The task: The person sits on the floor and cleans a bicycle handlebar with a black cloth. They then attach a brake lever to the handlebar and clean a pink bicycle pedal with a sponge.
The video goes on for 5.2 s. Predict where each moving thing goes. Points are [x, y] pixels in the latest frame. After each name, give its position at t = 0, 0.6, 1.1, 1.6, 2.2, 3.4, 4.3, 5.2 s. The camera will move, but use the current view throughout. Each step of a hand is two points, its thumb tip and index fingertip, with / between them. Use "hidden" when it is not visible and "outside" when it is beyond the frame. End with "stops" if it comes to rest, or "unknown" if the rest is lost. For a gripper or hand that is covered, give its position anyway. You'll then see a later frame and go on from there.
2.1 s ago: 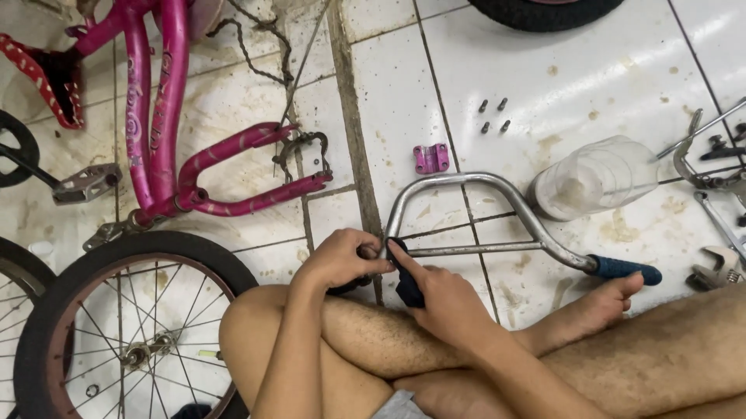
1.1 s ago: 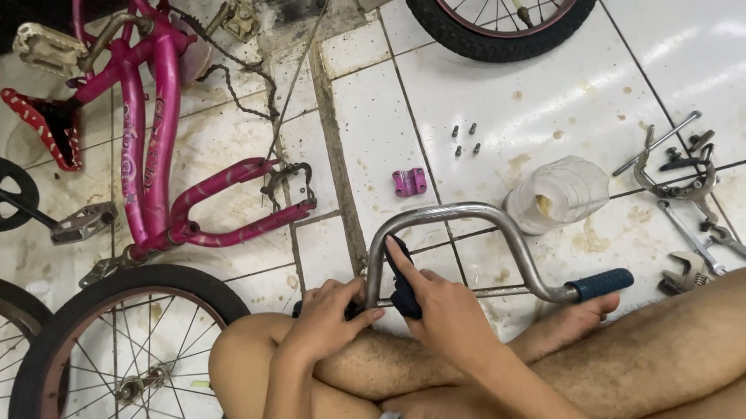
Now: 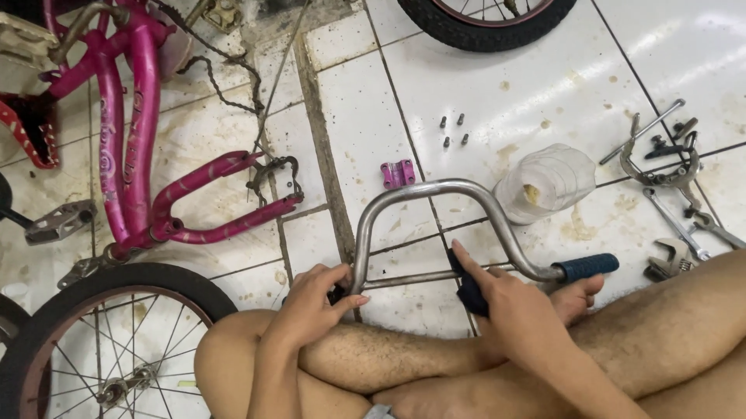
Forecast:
chrome handlebar with blue grips: [434, 276] [427, 263] [427, 259] [422, 250] [434, 266] [428, 264] [418, 263] [417, 263]
black cloth: [469, 289] [477, 280] [473, 271] [483, 253] [492, 259] [484, 272] [383, 310] [393, 325]
left hand: [366, 301]/[351, 284] [352, 286]/[344, 276] [347, 304]/[314, 243] [329, 287]/[316, 237] [326, 327]/[312, 262] [313, 268]/[307, 241] [320, 262]/[317, 252] [322, 265]/[318, 252]
right hand: [476, 306]/[453, 239] [483, 303]/[468, 248] [481, 294]/[473, 245] [481, 271]/[474, 240] [496, 279]/[498, 271] [487, 293]/[482, 253] [373, 326]/[374, 275] [382, 343]/[384, 289]

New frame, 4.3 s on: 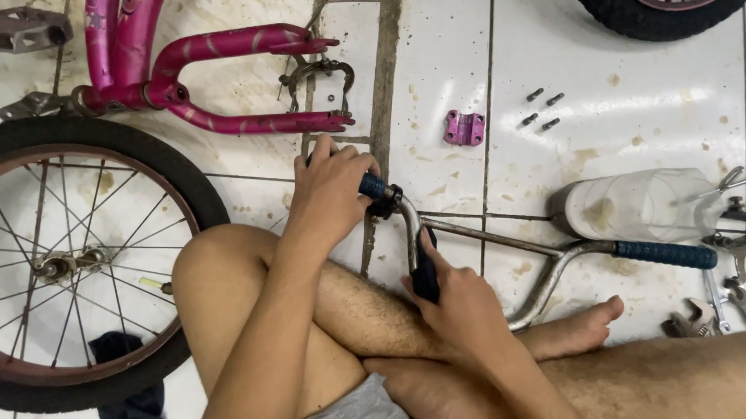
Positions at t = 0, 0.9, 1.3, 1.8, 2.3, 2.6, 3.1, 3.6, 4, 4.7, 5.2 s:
chrome handlebar with blue grips: [490, 237] [485, 236] [492, 239] [502, 243] [503, 241] [503, 238] [506, 240] [506, 243] [504, 235] [503, 230] [497, 233]
black cloth: [425, 274] [426, 291] [467, 333] [595, 313] [626, 284] [609, 283] [602, 294] [566, 311] [592, 298] [579, 307] [514, 326]
left hand: [370, 197]/[371, 184] [368, 200]/[369, 183] [372, 201]/[376, 185] [382, 202]/[383, 185] [376, 200]/[381, 184] [372, 202]/[381, 182] [373, 202]/[382, 182] [383, 200]/[383, 189] [385, 196]/[382, 169] [389, 194]/[385, 160] [379, 193]/[385, 166]
right hand: [410, 287]/[424, 232] [410, 306]/[423, 249] [470, 357]/[463, 351] [623, 342]/[595, 318] [604, 293]/[586, 267] [625, 305]/[579, 269] [616, 313]/[588, 292] [577, 327]/[542, 302] [600, 324]/[559, 268] [598, 326]/[562, 300] [519, 342]/[548, 322]

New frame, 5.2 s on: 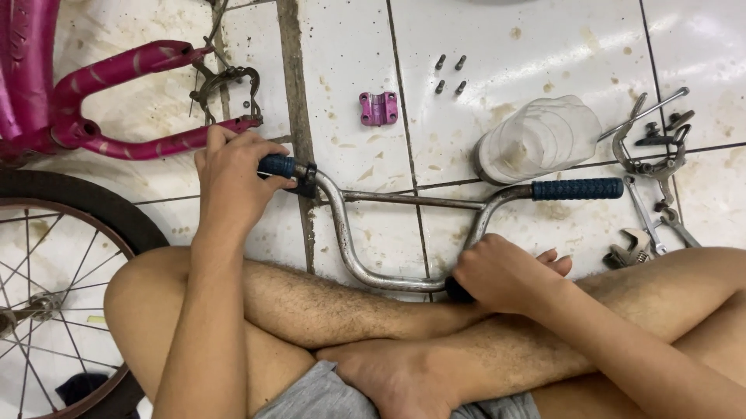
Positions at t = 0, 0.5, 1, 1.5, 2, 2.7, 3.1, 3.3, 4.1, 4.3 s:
black cloth: [459, 287] [465, 271] [445, 265] [435, 270] [423, 278] [385, 275] [381, 273] [374, 262] stops
left hand: [290, 185]/[288, 157] [292, 183]/[289, 156] [293, 183]/[292, 157] [294, 181]/[291, 159] [309, 184]/[292, 151] [314, 189]/[294, 153] [316, 188]/[297, 154] [312, 187]/[296, 152] [304, 180]/[293, 151] [304, 181]/[293, 153]
right hand: [465, 302]/[489, 277] [447, 299]/[459, 266] [460, 288]/[437, 243] [449, 291]/[423, 263] [417, 302]/[413, 265] [381, 297]/[373, 265] [378, 294]/[371, 268] [359, 281]/[366, 256] [372, 289]/[369, 242] [369, 289]/[369, 249]

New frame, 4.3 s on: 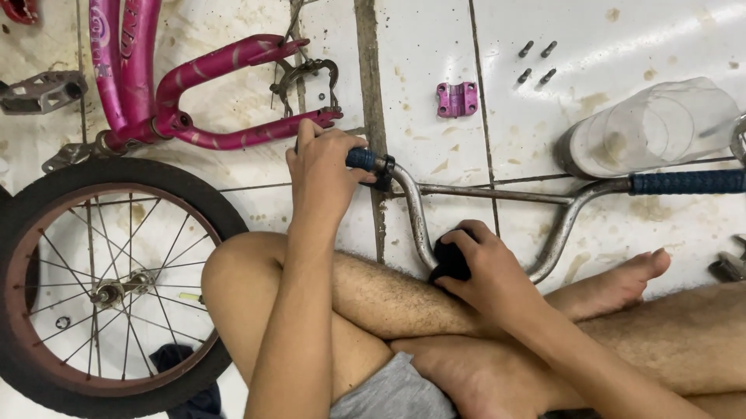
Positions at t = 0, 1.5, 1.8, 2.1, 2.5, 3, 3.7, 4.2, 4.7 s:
chrome handlebar with blue grips: [495, 194] [503, 196] [505, 192] [509, 186] [506, 186] [503, 186] [504, 196] [507, 203] [513, 191]
black cloth: [451, 258] [484, 269] [495, 269] [552, 262] [581, 191] [546, 183] [529, 195] [572, 238] [581, 247]
left hand: [378, 173]/[368, 144] [389, 177]/[378, 152] [386, 177]/[378, 151] [384, 175]/[379, 148] [384, 174]/[381, 148] [381, 171]/[380, 148] [390, 172]/[386, 149] stops
right hand: [442, 286]/[442, 244] [501, 295]/[489, 252] [516, 295]/[481, 244] [575, 274]/[535, 258] [588, 218]/[576, 170] [571, 200]/[542, 169] [545, 212]/[521, 179] [590, 264]/[566, 226] [584, 269]/[580, 227]

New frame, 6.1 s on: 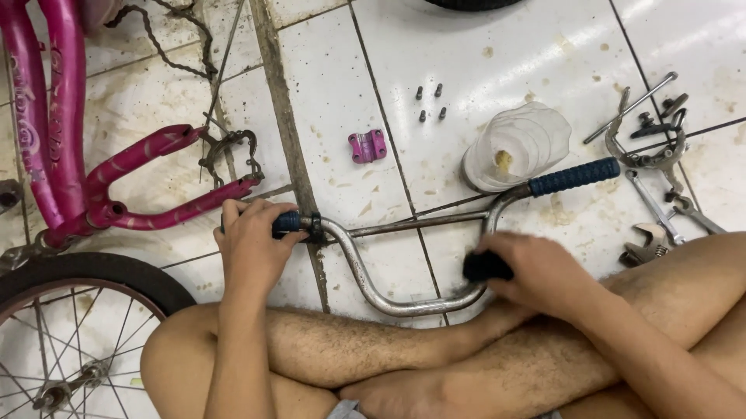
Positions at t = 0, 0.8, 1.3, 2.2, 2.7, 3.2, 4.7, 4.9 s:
chrome handlebar with blue grips: [417, 223] [419, 226] [418, 229] [419, 229] [416, 228] [415, 230] [395, 244] [397, 246]
black cloth: [485, 267] [485, 281] [481, 296] [494, 243] [477, 294] [445, 316] [305, 234] [314, 238]
left hand: [300, 235]/[297, 213] [302, 238]/[295, 214] [302, 241]/[296, 217] [303, 239]/[295, 215] [304, 241]/[292, 217] [303, 241]/[291, 218] [236, 214]/[249, 218] [239, 214]/[252, 218]
right hand: [493, 286]/[484, 252] [491, 301]/[479, 262] [491, 313]/[473, 275] [492, 259]/[505, 233] [486, 310]/[472, 284] [460, 326]/[439, 298] [297, 241]/[290, 223] [319, 250]/[309, 230]

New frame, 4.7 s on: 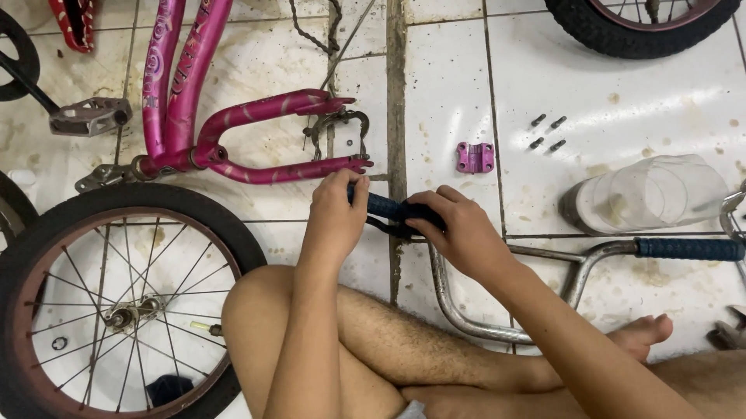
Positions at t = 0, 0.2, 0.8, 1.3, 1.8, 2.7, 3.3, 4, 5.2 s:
chrome handlebar with blue grips: [513, 249] [515, 252] [516, 249] [519, 243] [529, 244] [507, 235] [512, 244] [526, 255] [609, 288]
black cloth: [422, 216] [426, 222] [494, 321] [543, 318] [564, 322] [597, 261] outside [562, 260] [512, 279]
left hand: [360, 180]/[364, 188] [362, 182]/[365, 189] [370, 182]/[365, 186] [370, 185]/[367, 186] [373, 184]/[372, 191] [341, 173]/[361, 188] [309, 202]/[347, 227] [322, 195]/[357, 229] [298, 300]/[375, 289]
right hand: [413, 222]/[409, 203] [428, 236]/[423, 214] [506, 339]/[494, 320] [554, 334]/[545, 308] [577, 340]/[561, 302] [592, 275]/[596, 250] [738, 232]/outside [558, 274]/[568, 249] [519, 309]/[510, 259]

